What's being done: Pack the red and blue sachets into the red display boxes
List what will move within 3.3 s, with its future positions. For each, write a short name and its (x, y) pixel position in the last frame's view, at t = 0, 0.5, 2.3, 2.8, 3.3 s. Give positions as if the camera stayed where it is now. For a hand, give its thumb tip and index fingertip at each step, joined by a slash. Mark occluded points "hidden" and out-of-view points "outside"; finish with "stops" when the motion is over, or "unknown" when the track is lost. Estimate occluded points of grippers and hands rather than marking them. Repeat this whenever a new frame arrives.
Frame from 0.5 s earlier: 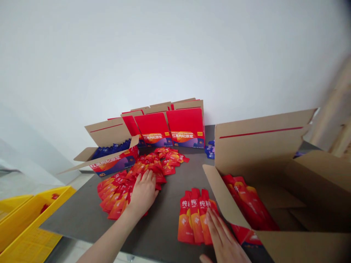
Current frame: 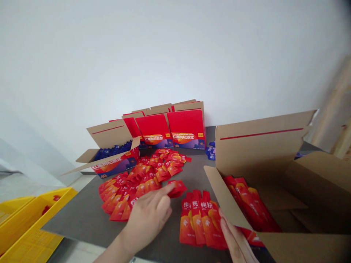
red sachet: (175, 189) (211, 208) hidden hidden hidden
left hand: (165, 199)/(166, 207) (212, 241)/(208, 239) (179, 210)/(179, 196) (202, 209)/(197, 199) (208, 219)/(196, 188)

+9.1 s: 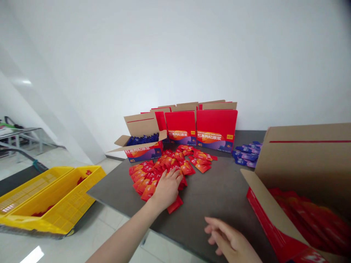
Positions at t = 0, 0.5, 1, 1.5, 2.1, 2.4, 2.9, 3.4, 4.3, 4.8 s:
bunch of red sachets: hidden (213, 197) (215, 203) (215, 203) (220, 202) (217, 201) (214, 203) (218, 200) (217, 204) (217, 205)
left hand: (177, 187)/(184, 178) (216, 210)/(222, 207) (191, 175)/(193, 168) (194, 178)/(194, 179) (218, 221)/(224, 209) (208, 208)/(219, 206) (189, 181)/(191, 182) (221, 219)/(223, 207) (186, 191)/(189, 183) (205, 201)/(212, 190)

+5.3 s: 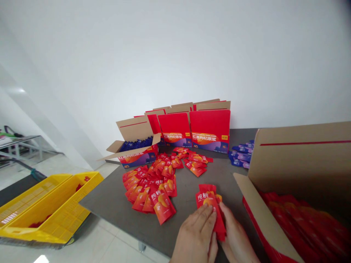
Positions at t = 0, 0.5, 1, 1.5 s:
bunch of red sachets: (214, 209) (211, 213) (211, 213) (213, 216)
red sachet: (163, 206) (161, 201) (176, 201) (201, 195)
left hand: (211, 235)/(220, 215) (170, 232)/(186, 203) (170, 205)/(179, 197) (203, 217)/(217, 212)
right hand: (220, 202)/(213, 200) (214, 205)/(210, 199) (214, 205)/(210, 198) unknown

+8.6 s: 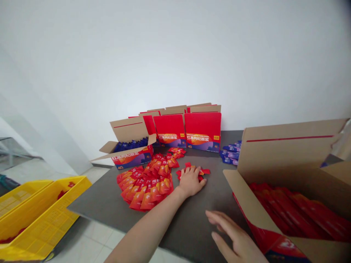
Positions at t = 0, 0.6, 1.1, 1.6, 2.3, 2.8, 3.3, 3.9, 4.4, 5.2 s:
bunch of red sachets: (195, 172) (195, 192) (215, 207) (214, 207) (216, 202) (214, 203) (217, 202) (213, 205) (213, 202) (210, 210)
left hand: (207, 180)/(202, 168) (189, 188)/(191, 185) (203, 212)/(208, 203) (190, 187)/(194, 182) (203, 216)/(214, 201) (188, 201)/(193, 195) (213, 220)/(221, 218) (204, 204)/(209, 196) (222, 242)/(228, 239) (185, 190)/(190, 182)
right hand: (214, 235)/(205, 216) (206, 199)/(205, 192) (211, 194)/(208, 191) (210, 199)/(207, 194) (215, 196)/(212, 194) (212, 196)/(210, 192) (215, 193)/(212, 199) (212, 195)/(207, 194) (209, 196)/(201, 203) (206, 197)/(200, 198)

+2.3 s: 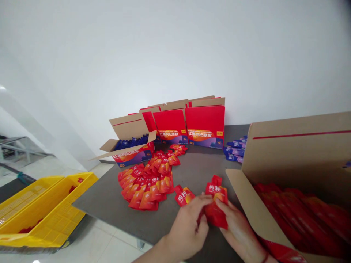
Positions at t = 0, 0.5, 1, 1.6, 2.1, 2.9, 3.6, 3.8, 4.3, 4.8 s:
bunch of red sachets: (217, 203) (214, 204) (218, 203) (214, 207) (213, 204) (211, 212) (212, 213) (212, 212) (211, 214) (215, 207)
red sachet: hidden hidden hidden hidden hidden (175, 171) (175, 171) (175, 170) (181, 173) (211, 203)
left hand: (203, 218)/(215, 203) (188, 201)/(193, 195) (213, 223)/(222, 221) (203, 207)/(210, 197) (222, 250)/(229, 244) (184, 191)/(189, 182) (193, 196)/(203, 199) (179, 180)/(184, 176) (179, 178)/(181, 179) (215, 233)/(220, 222)
right hand: (216, 197)/(213, 194) (212, 198)/(211, 192) (216, 194)/(212, 199) (212, 197)/(208, 195) (209, 198)/(200, 204) (206, 198)/(200, 199) (209, 195)/(203, 197) (208, 195)/(201, 197) (206, 196)/(200, 197) (216, 198)/(205, 198)

